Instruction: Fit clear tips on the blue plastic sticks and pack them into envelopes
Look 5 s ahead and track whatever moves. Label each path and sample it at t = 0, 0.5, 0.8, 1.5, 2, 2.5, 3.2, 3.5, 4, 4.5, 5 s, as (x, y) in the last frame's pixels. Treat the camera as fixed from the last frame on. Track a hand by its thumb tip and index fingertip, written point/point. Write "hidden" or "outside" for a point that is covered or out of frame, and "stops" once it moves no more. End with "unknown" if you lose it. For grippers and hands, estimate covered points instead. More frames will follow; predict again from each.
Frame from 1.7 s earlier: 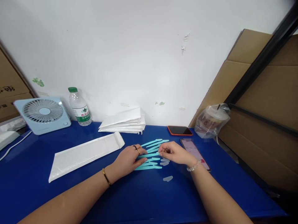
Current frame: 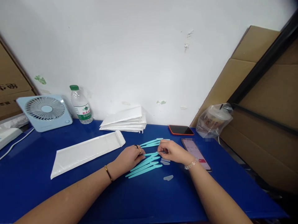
blue plastic stick: (151, 142) (151, 142) (151, 142) (151, 142) (151, 142) (151, 142) (150, 141) (146, 146) (142, 142) (145, 146) (142, 144)
blue plastic stick: hidden hidden hidden (156, 142) (156, 143) (149, 152) (149, 154) stops
blue plastic stick: hidden (155, 144) (155, 144) (147, 154) (142, 156) stops
clear plastic tip: hidden hidden hidden hidden hidden hidden (162, 142) (155, 146) (160, 136) (158, 142) hidden
left hand: (145, 156)/(145, 158) (145, 155)/(142, 158) (144, 159)/(143, 157) (140, 154)/(141, 157) (142, 157)/(141, 158) (145, 154)/(142, 160) (144, 153)/(142, 153) (143, 148)/(144, 146) (139, 142)/(140, 148) (141, 145)/(139, 151) (140, 145)/(139, 147)
right hand: (163, 153)/(161, 155) (161, 154)/(162, 155) (166, 150)/(167, 151) (160, 153)/(160, 154) (167, 142)/(167, 141) (158, 151)/(159, 151) (161, 142)/(162, 142) (155, 146)/(156, 147) (162, 138)/(161, 138) (160, 138)/(160, 142) (160, 140)/(160, 142)

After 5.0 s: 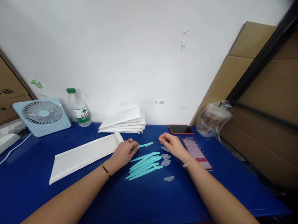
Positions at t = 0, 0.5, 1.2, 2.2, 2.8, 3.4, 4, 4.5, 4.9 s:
blue plastic stick: (149, 156) (148, 155) (145, 150) (141, 147) hidden hidden hidden hidden hidden
blue plastic stick: (141, 158) (141, 158) (141, 158) (141, 158) (145, 148) (145, 148) hidden hidden hidden
blue plastic stick: hidden hidden hidden hidden (147, 161) (147, 161) (147, 160) (147, 149) (147, 148)
clear plastic tip: (164, 149) (162, 147) (159, 142) hidden hidden hidden hidden hidden hidden
clear plastic tip: hidden hidden hidden (173, 147) (162, 139) (157, 144) hidden hidden hidden
clear plastic tip: (165, 156) (165, 156) (165, 156) (165, 156) (165, 156) (165, 156) (163, 153) (161, 141) (157, 143)
left hand: (139, 146)/(139, 149) (140, 155)/(138, 158) (137, 148)/(136, 154) (138, 150)/(138, 149) (141, 150)/(138, 153) (142, 151)/(139, 153) (143, 161)/(141, 156) (142, 151)/(139, 154) (143, 151)/(140, 154)
right hand: (160, 140)/(159, 142) (166, 148)/(165, 149) (162, 141)/(160, 140) (173, 143)/(173, 144) (164, 137)/(163, 136) (157, 141)/(159, 144) (166, 154)/(166, 154) (162, 140)/(161, 139) (160, 141)/(159, 143)

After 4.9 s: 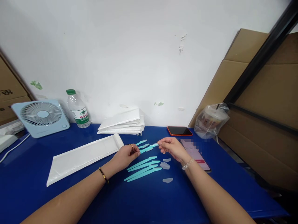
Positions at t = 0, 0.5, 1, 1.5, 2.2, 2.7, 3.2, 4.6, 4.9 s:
blue plastic stick: (143, 162) (143, 162) (144, 156) (144, 156) (142, 150) hidden hidden hidden hidden
blue plastic stick: (145, 166) (145, 166) (145, 166) (145, 166) (145, 166) (143, 159) (143, 153) hidden hidden
blue plastic stick: (141, 172) (141, 172) (141, 172) (141, 172) (141, 172) (141, 172) (141, 172) (142, 162) (143, 155)
clear plastic tip: (167, 160) (166, 160) (158, 152) (156, 153) hidden hidden hidden hidden hidden
clear plastic tip: (164, 164) (164, 164) (164, 164) (164, 164) (164, 164) (161, 151) (158, 144) hidden hidden
clear plastic tip: (165, 167) (165, 167) (165, 167) (165, 167) (165, 167) (165, 167) (165, 167) (159, 148) (157, 146)
left hand: (141, 152)/(138, 155) (140, 156)/(139, 153) (137, 157)/(136, 160) (138, 156)/(137, 159) (136, 152)/(137, 152) (137, 159)/(136, 161) (141, 156)/(138, 159) (140, 163)/(137, 165) (141, 158)/(138, 160)
right hand: (159, 143)/(158, 145) (167, 161)/(166, 158) (159, 154)/(161, 154) (157, 155)/(159, 155) (158, 155)/(158, 154) (163, 153)/(164, 154) (162, 145)/(162, 148) (159, 149)/(158, 146) (159, 144)/(161, 144)

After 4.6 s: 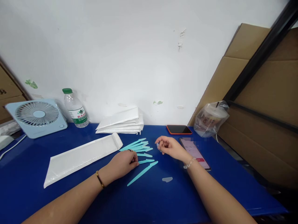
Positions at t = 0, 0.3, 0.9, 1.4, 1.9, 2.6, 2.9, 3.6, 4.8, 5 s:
blue plastic stick: (142, 162) (142, 154) (142, 152) (141, 148) (142, 150) hidden hidden hidden hidden hidden
blue plastic stick: (143, 172) (143, 172) (143, 172) (143, 172) (143, 172) (143, 162) (143, 162) hidden hidden hidden
clear plastic tip: (158, 147) (156, 145) (156, 144) (155, 144) (150, 149) hidden hidden hidden hidden hidden
clear plastic tip: (167, 179) (167, 179) (167, 179) (167, 179) (167, 179) (161, 158) (156, 159) hidden hidden hidden
bunch of blue plastic sticks: hidden hidden hidden hidden hidden hidden hidden (147, 155) (148, 146) (149, 144)
left hand: (139, 162)/(136, 165) (141, 157)/(137, 159) (141, 155)/(137, 157) (140, 152)/(137, 154) (139, 153)/(137, 155) (139, 163)/(137, 166) (140, 163)/(138, 165) (142, 158)/(145, 154) (120, 156)/(117, 133) (103, 163)/(104, 138)
right hand: (158, 148)/(157, 145) (158, 143)/(160, 143) (158, 140)/(160, 144) (156, 141)/(159, 146) (153, 146)/(156, 149) (162, 161)/(162, 161) (157, 160)/(156, 161) (150, 160)/(148, 149) (153, 150)/(155, 151) (155, 149)/(156, 149)

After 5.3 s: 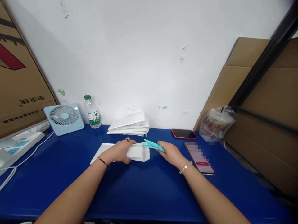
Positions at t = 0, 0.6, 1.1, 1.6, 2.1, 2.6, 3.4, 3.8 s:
white padded envelope: (120, 153) (122, 150) (128, 153) (128, 154) (125, 152) (126, 157) stops
bunch of blue plastic sticks: (155, 146) (156, 145) (152, 150) (151, 153) (152, 151) (154, 160) (155, 159) (152, 161)
left hand: (128, 161)/(136, 145) (130, 158)/(136, 144) (135, 162)/(141, 147) (137, 163)/(143, 149) (134, 160)/(140, 147) (138, 168)/(143, 149) (138, 169)/(145, 148) (143, 166)/(144, 146)
right hand: (159, 149)/(159, 149) (164, 147)/(162, 145) (157, 146)/(154, 145) (158, 149)/(147, 142) (173, 146)/(157, 138) (165, 159)/(158, 141) (162, 160)/(159, 154) (158, 163)/(155, 157)

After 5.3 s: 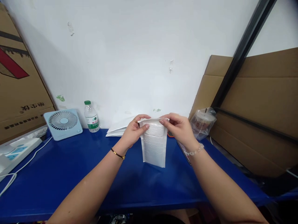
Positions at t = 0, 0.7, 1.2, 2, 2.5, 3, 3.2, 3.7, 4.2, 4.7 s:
white padded envelope: (154, 142) (152, 140) (157, 132) (162, 133) stops
white padded envelope: (121, 126) (121, 126) (121, 126) (121, 126) (123, 123) (123, 126) (139, 143) (138, 145) (133, 139) (115, 133)
bunch of blue plastic sticks: hidden hidden hidden hidden hidden hidden hidden hidden (159, 150) (149, 153)
left hand: (150, 125)/(149, 119) (156, 131)/(157, 127) (152, 142)/(154, 136) (156, 138)/(161, 134) (135, 123)/(134, 118) (129, 126)/(132, 123) (145, 148)/(152, 142) (137, 152)/(146, 138) (137, 147)/(143, 139) (120, 143)/(128, 134)
right hand: (162, 121)/(160, 121) (162, 130)/(164, 133) (171, 124)/(171, 126) (177, 131)/(172, 128) (171, 131)/(165, 126) (160, 135)/(156, 133) (155, 138)/(151, 138) (156, 142)/(158, 142) (157, 138)/(154, 140) (150, 159)/(146, 148)

